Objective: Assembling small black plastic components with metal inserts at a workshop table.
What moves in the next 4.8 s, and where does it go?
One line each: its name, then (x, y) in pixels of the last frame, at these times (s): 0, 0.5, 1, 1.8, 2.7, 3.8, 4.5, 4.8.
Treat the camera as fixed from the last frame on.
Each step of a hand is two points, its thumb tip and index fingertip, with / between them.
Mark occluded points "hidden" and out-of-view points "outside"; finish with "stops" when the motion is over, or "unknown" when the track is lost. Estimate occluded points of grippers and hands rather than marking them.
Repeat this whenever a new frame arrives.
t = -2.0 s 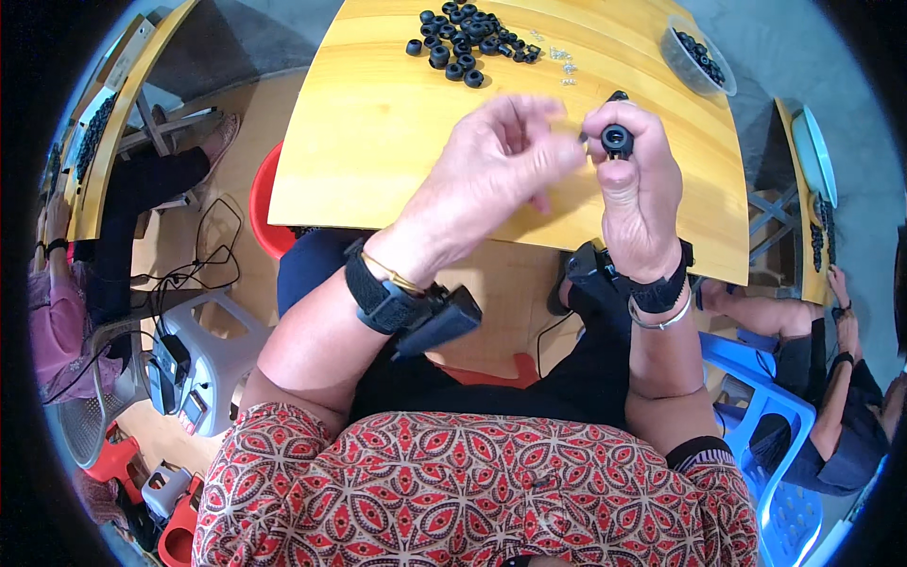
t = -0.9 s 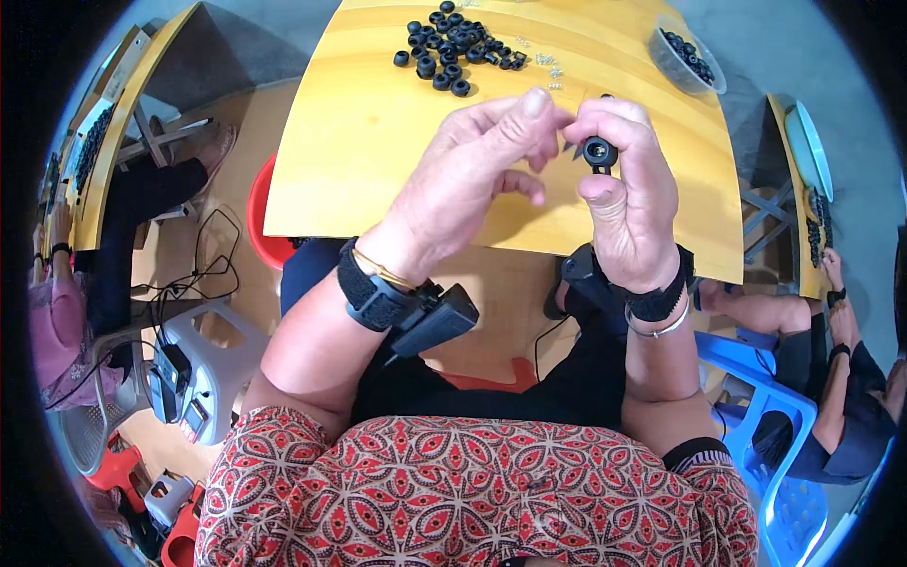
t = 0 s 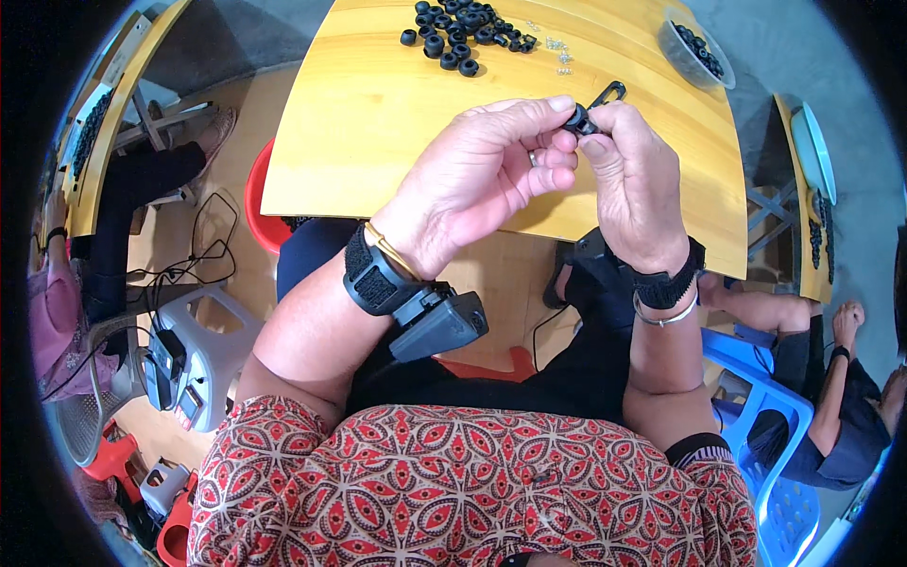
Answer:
round black cord lock body: (575, 119) (585, 126) (576, 121) (581, 136) (599, 174) (595, 112) (601, 119) (595, 127)
small black plastic plunger: (588, 128) (590, 125) (592, 123) hidden hidden (610, 116) (614, 123) (609, 130)
left hand: (550, 100)/(573, 118) (575, 119)/(587, 122) (559, 109)/(579, 126) (562, 115)/(582, 147) (652, 192)/(641, 161) (570, 101)/(593, 117) (581, 112)/(602, 129) (570, 114)/(594, 132)
right hand: (584, 133)/(591, 133) (608, 124)/(587, 147) (650, 105)/(590, 111) (579, 151)/(557, 113) (563, 183)/(570, 161) (661, 112)/(618, 99) (612, 124)/(612, 119) (615, 126)/(615, 118)

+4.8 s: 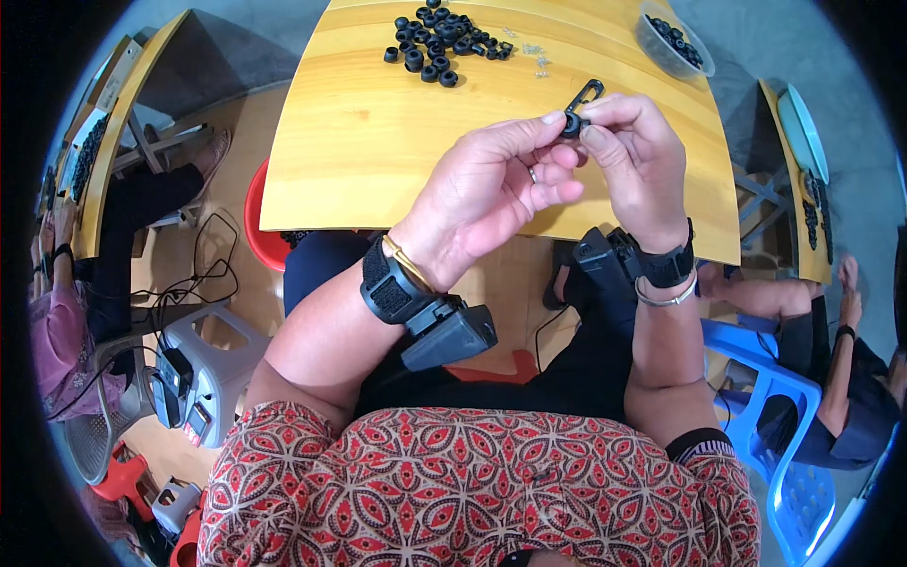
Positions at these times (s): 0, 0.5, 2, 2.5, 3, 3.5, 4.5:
round black cord lock body: (570, 125) (566, 119) hidden hidden hidden hidden (498, 118)
black thread snips: (580, 103) (580, 103) (580, 103) (580, 103) (557, 91) (560, 90) (565, 88)
left hand: (544, 115)/(569, 130) (537, 117)/(565, 129) (529, 147)/(544, 162) (525, 144)/(542, 161) (526, 143)/(540, 162) (529, 145)/(544, 163) (481, 110)/(502, 110)
right hand: (589, 123)/(589, 115) (582, 135)/(574, 99) (646, 44)/(646, 37) (517, 47)/(513, 36) (509, 44)/(504, 39) (427, 63)/(435, 39) (583, 96)/(557, 88)

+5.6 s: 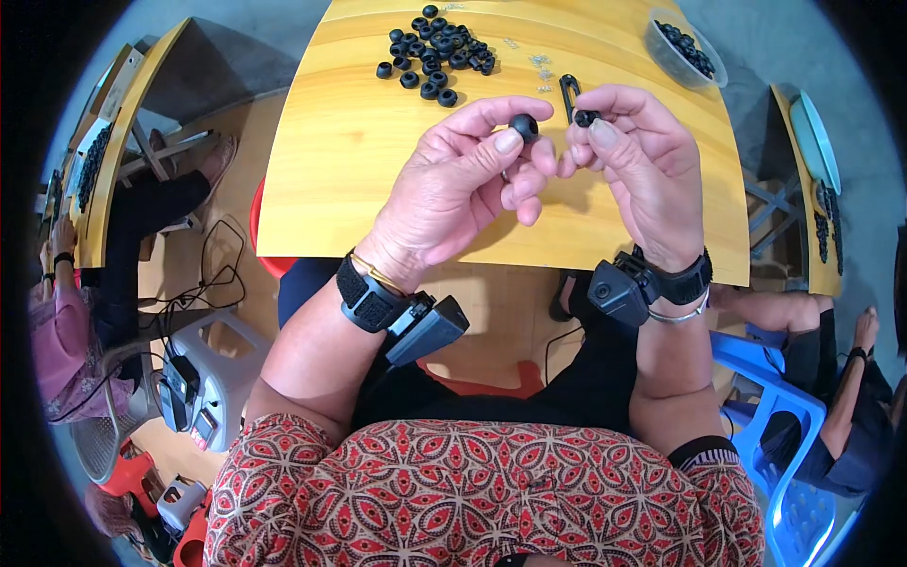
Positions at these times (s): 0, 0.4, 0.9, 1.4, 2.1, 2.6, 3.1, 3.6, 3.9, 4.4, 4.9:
round black cord lock body: (523, 129) (517, 133) (514, 147) hidden hidden (474, 139) (477, 146) (484, 143) (483, 144) (482, 138) (481, 131)
small black plastic plunger: (585, 118) (574, 122) (634, 109) hidden hidden hidden hidden hidden hidden hidden hidden
left hand: (507, 127)/(543, 108) (503, 124)/(532, 99) (507, 144)/(523, 141) (498, 154)/(509, 151) (477, 141)/(495, 148) (463, 130)/(485, 138) (465, 132)/(486, 140) (470, 134)/(490, 140) (472, 133)/(490, 139) (473, 136)/(491, 141) (470, 129)/(505, 112)
right hand: (596, 124)/(579, 97) (585, 126)/(569, 101) (656, 106)/(639, 92) (579, 100)/(581, 96) (567, 54)/(570, 42) (603, 80)/(597, 79) (605, 104)/(619, 106) (558, 77)/(563, 70) (569, 78)/(570, 75) (582, 119)/(592, 115) (572, 118)/(577, 115)

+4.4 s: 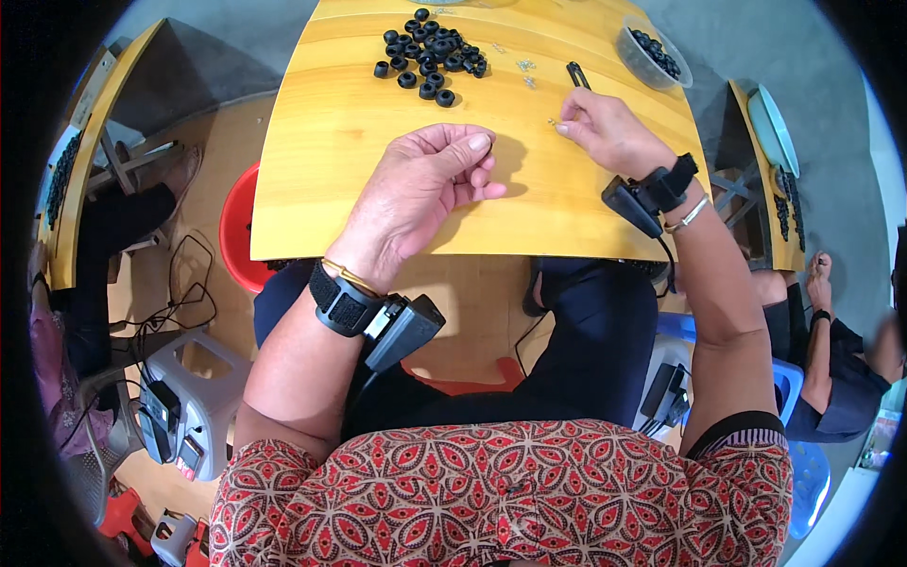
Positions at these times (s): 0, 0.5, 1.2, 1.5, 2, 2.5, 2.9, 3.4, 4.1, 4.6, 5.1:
round black cord lock body: (487, 136) (488, 129) (516, 141) (519, 150) (520, 155) (522, 141) (516, 142) (515, 139) stops
small black plastic plunger: hidden hidden hidden hidden hidden hidden (559, 132) (547, 126) (531, 136) (531, 142) (531, 126)
small metal spring: (553, 122) (553, 111) (537, 146) (539, 156) (528, 158) (524, 141) (520, 142) (519, 139) hidden hidden (516, 135)
left hand: (478, 134)/(492, 139) (481, 127)/(509, 113) (509, 144)/(522, 132) (518, 153)/(525, 142) (515, 151)/(527, 149) (504, 136)/(534, 137) (499, 136)/(522, 135) (497, 132)/(523, 130) (493, 130)/(516, 134) (492, 131)/(516, 138) (494, 128)/(523, 127)
right hand: (566, 121)/(574, 116) (569, 119)/(574, 116) (559, 159)/(568, 148) (556, 168)/(563, 156) (552, 154)/(553, 142) (611, 116)/(579, 120) (575, 124)/(546, 113) (557, 128)/(545, 115) (548, 147)/(535, 125) (545, 152)/(538, 136) (535, 138)/(527, 118)

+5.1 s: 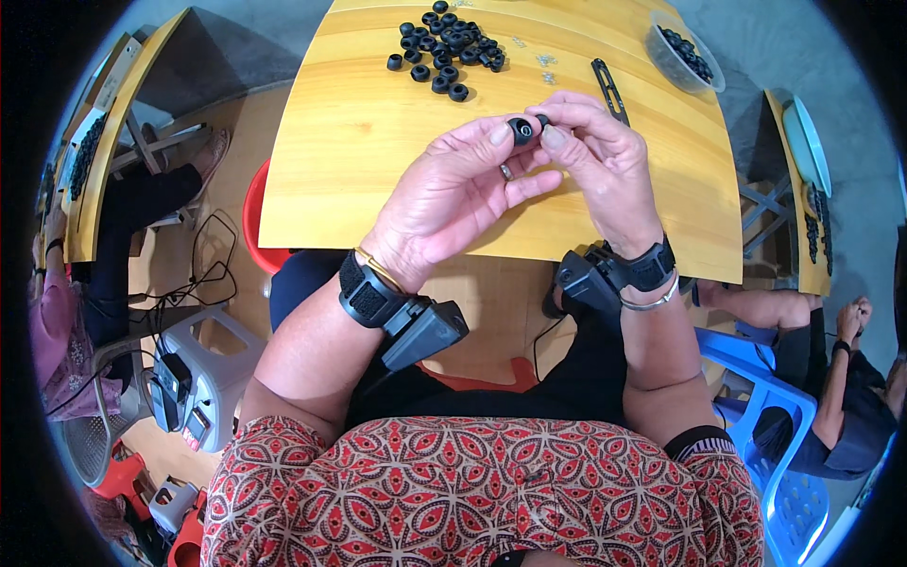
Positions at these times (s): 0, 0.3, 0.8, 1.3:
small black plastic plunger: (543, 123) (539, 142) (554, 142) (562, 127)
right hand: (546, 135)/(539, 115) (542, 152)/(539, 134) (563, 144)/(557, 133) (565, 135)/(555, 119)

